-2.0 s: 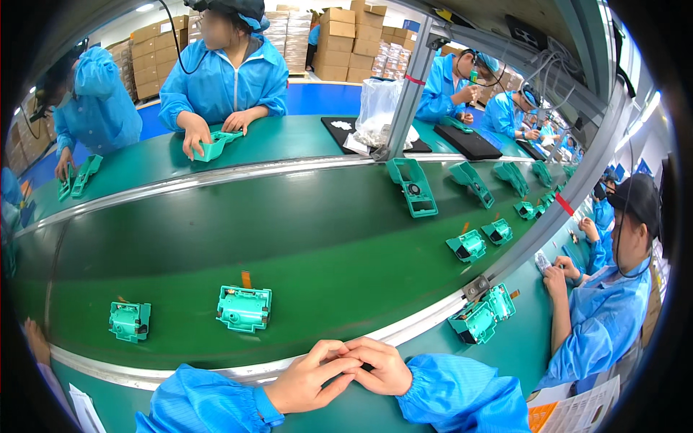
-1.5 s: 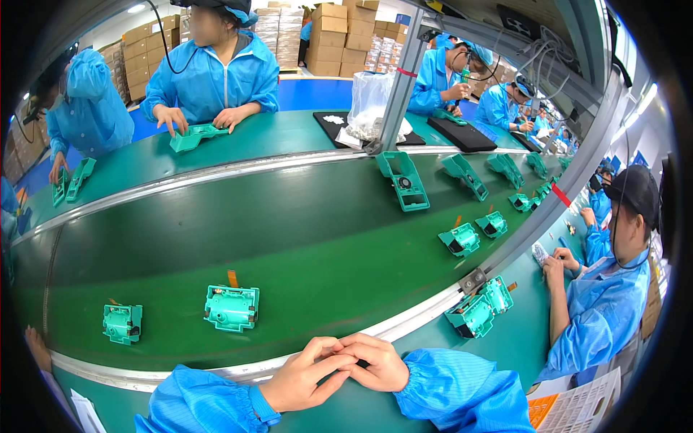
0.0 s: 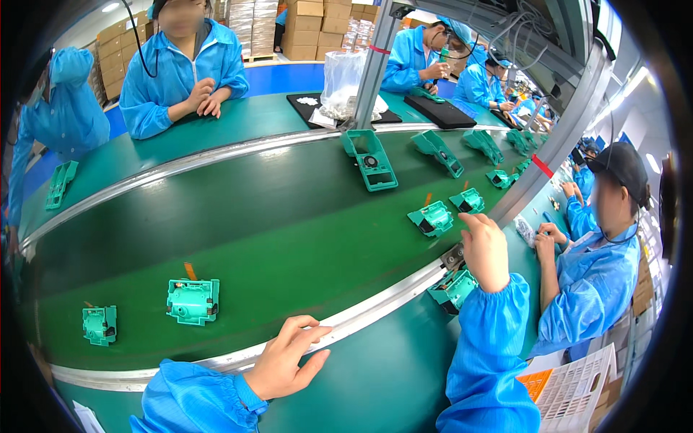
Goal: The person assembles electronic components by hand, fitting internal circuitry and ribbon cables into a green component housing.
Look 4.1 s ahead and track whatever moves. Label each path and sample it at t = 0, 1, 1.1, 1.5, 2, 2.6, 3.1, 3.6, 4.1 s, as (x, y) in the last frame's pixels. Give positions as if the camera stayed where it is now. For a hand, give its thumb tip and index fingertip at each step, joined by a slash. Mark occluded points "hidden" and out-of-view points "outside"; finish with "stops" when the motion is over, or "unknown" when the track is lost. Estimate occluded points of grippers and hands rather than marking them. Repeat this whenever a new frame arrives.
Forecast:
green housing with ribbon cable: (432, 219) (391, 223) (348, 250) (307, 302) (323, 310) (318, 306) (315, 302) (314, 301) (310, 306)
left hand: (325, 356)/(329, 333) (334, 351)/(318, 305) (331, 349)/(280, 284) (310, 332)/(283, 270) (295, 330)/(297, 283) (297, 331)/(293, 280) (296, 328)/(288, 277) (298, 330)/(288, 278) (305, 339)/(286, 276)
right hand: (466, 236)/(462, 219) (419, 281)/(417, 260) (389, 316)/(387, 288) (344, 346)/(349, 307) (333, 343)/(347, 278) (331, 345)/(349, 275) (350, 303)/(330, 287) (348, 305)/(331, 290) (341, 321)/(331, 300)

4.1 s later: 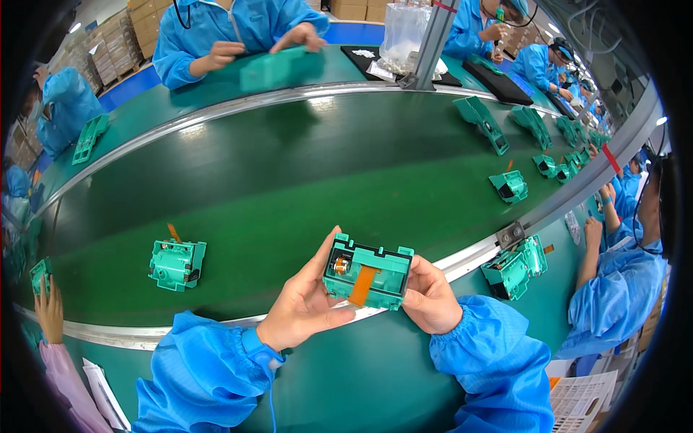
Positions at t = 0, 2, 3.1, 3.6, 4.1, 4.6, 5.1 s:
green housing with ribbon cable: (367, 273) (313, 240) (284, 251) stops
left hand: (355, 316)/(336, 232) (343, 264)/(297, 209) (398, 319)/(410, 298) (404, 316)/(413, 297) (407, 316)/(413, 299) stops
right hand: (401, 296)/(390, 268) (382, 306)/(379, 278) (395, 302)/(394, 294) (401, 301)/(398, 293) (403, 302)/(400, 291) stops

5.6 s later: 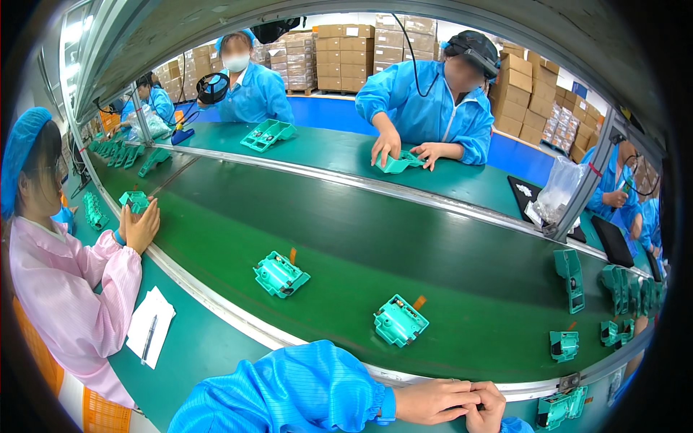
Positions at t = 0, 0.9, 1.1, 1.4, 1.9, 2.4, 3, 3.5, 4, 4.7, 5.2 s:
green housing with ribbon cable: (563, 345) (563, 345) (563, 345) (563, 345) (566, 344) (520, 363) (516, 361) stops
left hand: (461, 413)/(476, 400) (463, 410)/(483, 396) (464, 408)/(483, 389) (471, 407)/(490, 390) (469, 407)/(487, 392) (483, 398)/(492, 339) (484, 387)/(495, 336) (481, 379)/(492, 336) (480, 380)/(496, 335) (478, 379)/(494, 337) (483, 375)/(493, 337)
right hand: (466, 399)/(467, 393) (472, 400)/(479, 387) (526, 380)/(538, 359) (571, 366)/(574, 352) (559, 366)/(561, 361) (503, 400)/(507, 389) (486, 395)/(529, 350) (486, 395)/(529, 355) (491, 392)/(532, 350) (488, 393)/(530, 355) (487, 393)/(528, 354)

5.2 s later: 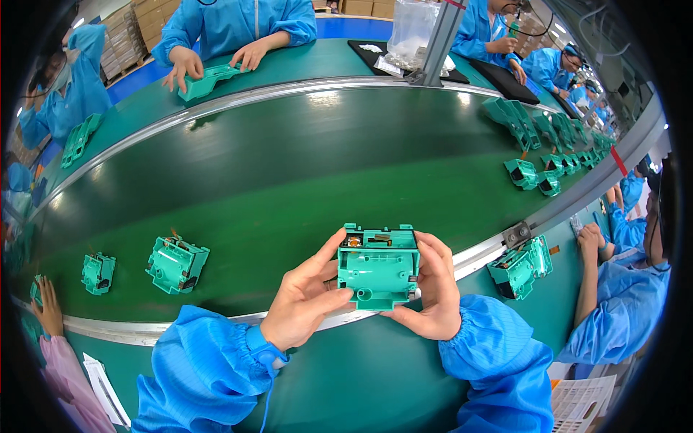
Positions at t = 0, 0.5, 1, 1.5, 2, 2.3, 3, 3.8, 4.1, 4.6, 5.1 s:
green housing with ribbon cable: (378, 267) (376, 269) (374, 264) (380, 262) (343, 257) (347, 268) (321, 231) (290, 226) stops
green housing with ribbon cable: (521, 173) (521, 173) (521, 173) (521, 173) (521, 173) (521, 173) (521, 173) (521, 173) (521, 173) (521, 173) (492, 175)
left hand: (349, 295)/(341, 232) (348, 294)/(338, 232) (348, 292)/(338, 233) (353, 295)/(342, 237) (315, 267)/(349, 244) (298, 265)/(360, 255) (331, 264)/(308, 211) (327, 260)/(326, 225) (364, 297)/(378, 275) (366, 285)/(377, 274) (369, 285)/(378, 273)
right hand: (382, 310)/(413, 240) (413, 271)/(395, 237) (410, 267)/(386, 237) (413, 277)/(390, 235) (392, 298)/(404, 252) (388, 301)/(394, 262) (384, 292)/(378, 273) (381, 291)/(373, 277) (386, 307)/(378, 285) (517, 196)/(507, 158) (502, 200)/(490, 162)

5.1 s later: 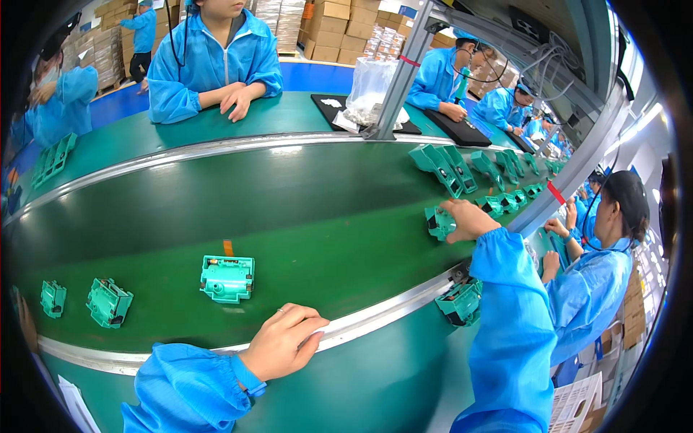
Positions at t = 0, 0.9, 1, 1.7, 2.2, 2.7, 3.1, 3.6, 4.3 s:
green housing with ribbon cable: (440, 222) (327, 299) (329, 300) (336, 288) (342, 289) (354, 290) (349, 284) (330, 285) (310, 277)
left hand: (318, 335)/(326, 324) (311, 327)/(306, 264) (310, 326)/(307, 265) (315, 317)/(302, 260) (321, 319)/(307, 262) (330, 324)/(317, 265) (332, 317)/(314, 260) (286, 280)/(324, 274) (331, 293)/(309, 256)
right hand: (454, 243)/(441, 208) (335, 330)/(361, 266) (336, 330)/(364, 265) (369, 291)/(350, 266) (373, 288)/(349, 270) (379, 283)/(349, 276) (375, 289)/(354, 273) (348, 330)/(369, 274) (364, 313)/(367, 277)

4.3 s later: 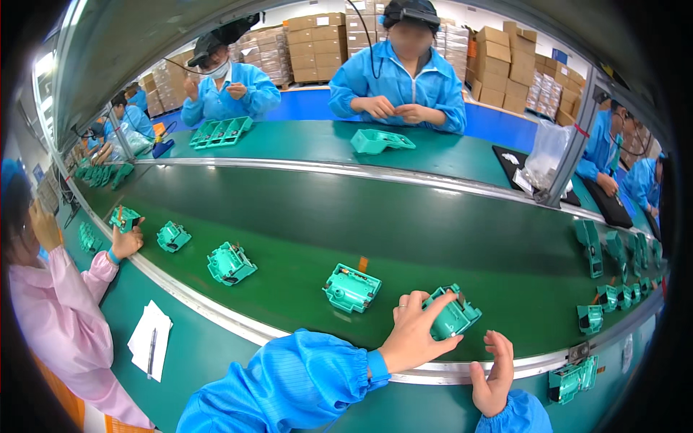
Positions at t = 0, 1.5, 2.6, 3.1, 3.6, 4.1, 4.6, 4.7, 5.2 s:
green housing with ribbon cable: (450, 314) (433, 301) stops
green housing with ribbon cable: (590, 318) (590, 318) (582, 313) (506, 336) (503, 330) (499, 326) (500, 328) stops
left hand: (454, 338)/(451, 296) (458, 379)/(489, 351) (469, 378)/(492, 351) (479, 369)/(483, 312) (476, 356)/(477, 303) (470, 345)/(470, 299) (472, 346)/(473, 302) (471, 347)/(473, 302) (469, 358)/(481, 314)
right hand: (473, 367)/(493, 333) (471, 362)/(470, 349) (581, 337)/(585, 301) (485, 373)/(503, 326) (481, 361)/(521, 313) (503, 351)/(516, 311) (514, 337)/(503, 320) stops

